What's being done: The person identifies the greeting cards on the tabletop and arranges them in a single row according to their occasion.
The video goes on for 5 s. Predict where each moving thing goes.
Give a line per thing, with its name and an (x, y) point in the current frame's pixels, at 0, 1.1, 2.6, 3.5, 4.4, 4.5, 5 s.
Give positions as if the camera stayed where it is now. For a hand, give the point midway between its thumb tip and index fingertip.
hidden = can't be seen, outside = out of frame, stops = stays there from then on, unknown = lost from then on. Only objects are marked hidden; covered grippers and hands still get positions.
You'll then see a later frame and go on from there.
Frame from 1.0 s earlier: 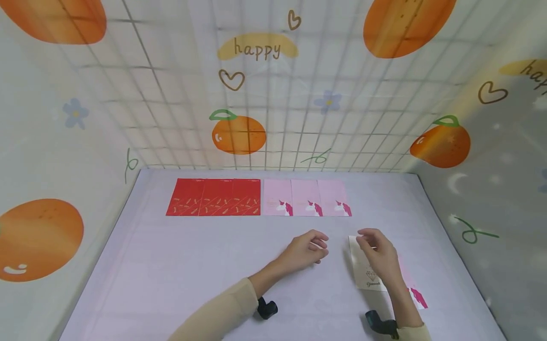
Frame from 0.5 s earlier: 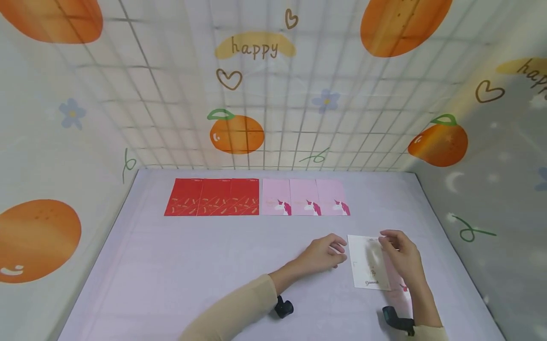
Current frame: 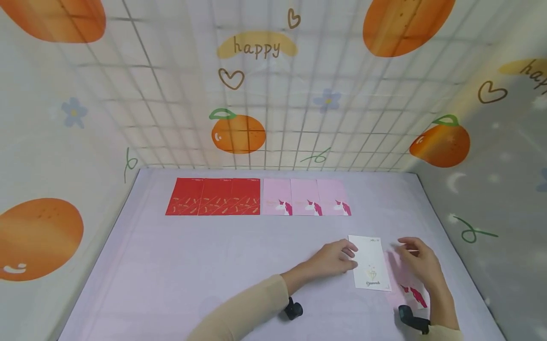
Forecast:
pink unicorn greeting card: (403, 280) (404, 281) (415, 267) (377, 251) (346, 244) (343, 243) (326, 235)
left hand: (355, 257) (356, 263) (356, 264) (348, 252) (327, 253) (325, 252) (308, 247)
right hand: (395, 243) (393, 255) (417, 236) (389, 222) (359, 216) (355, 215) (339, 218)

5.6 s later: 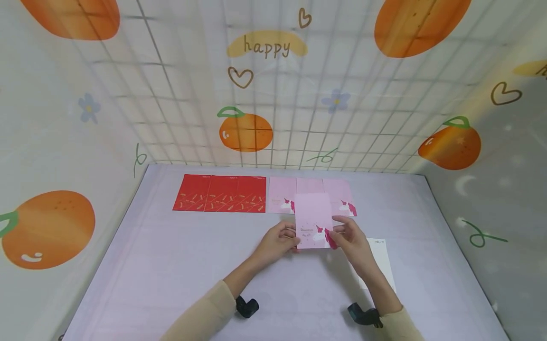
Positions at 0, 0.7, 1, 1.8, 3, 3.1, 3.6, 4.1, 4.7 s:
pink unicorn greeting card: (315, 221) (312, 219) (314, 217) (339, 206) (371, 194) (371, 194) (370, 195) (368, 197) (367, 199)
left hand: (297, 234) (296, 231) (297, 227) (321, 214) (348, 211) (349, 213) (350, 221) (352, 234) (353, 240)
right hand: (329, 224) (327, 228) (329, 226) (352, 217) (386, 201) (387, 200) (386, 202) stops

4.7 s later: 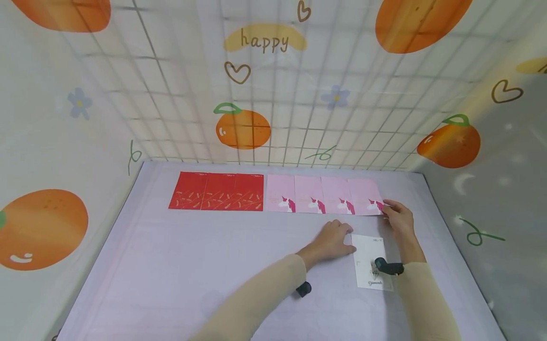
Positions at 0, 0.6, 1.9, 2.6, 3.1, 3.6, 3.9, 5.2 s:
white diamond greeting card: (372, 261) (372, 261) (372, 261) (372, 261) (373, 261) (374, 257) (372, 252) (364, 240)
left hand: (351, 239) (353, 242) (352, 244) (352, 244) (351, 250) (354, 245) (353, 239) (345, 251)
right hand: (382, 203) (382, 203) (383, 220) (379, 232) (380, 234) (384, 230) (386, 227) (382, 215)

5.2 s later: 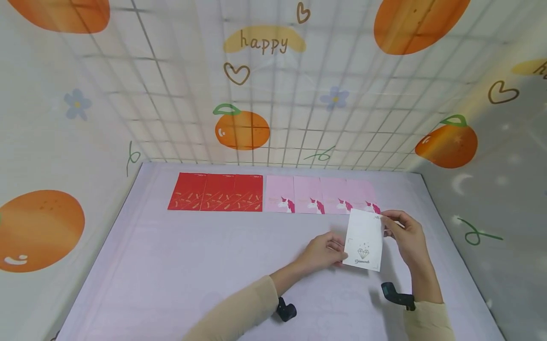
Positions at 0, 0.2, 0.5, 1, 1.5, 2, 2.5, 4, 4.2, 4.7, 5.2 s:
white diamond greeting card: (363, 240) (362, 239) (360, 236) (347, 217) (342, 212) (343, 212) (359, 204) (404, 193) (400, 196) (396, 199) (396, 201)
left hand: (344, 251) (343, 250) (341, 247) (331, 231) (326, 227) (328, 227) (328, 227) (293, 230) (285, 233) (269, 237) (265, 237)
right hand: (380, 215) (379, 214) (377, 213) (363, 220) (356, 222) (358, 221) (374, 214) (418, 202) (414, 204) (411, 208) (414, 209)

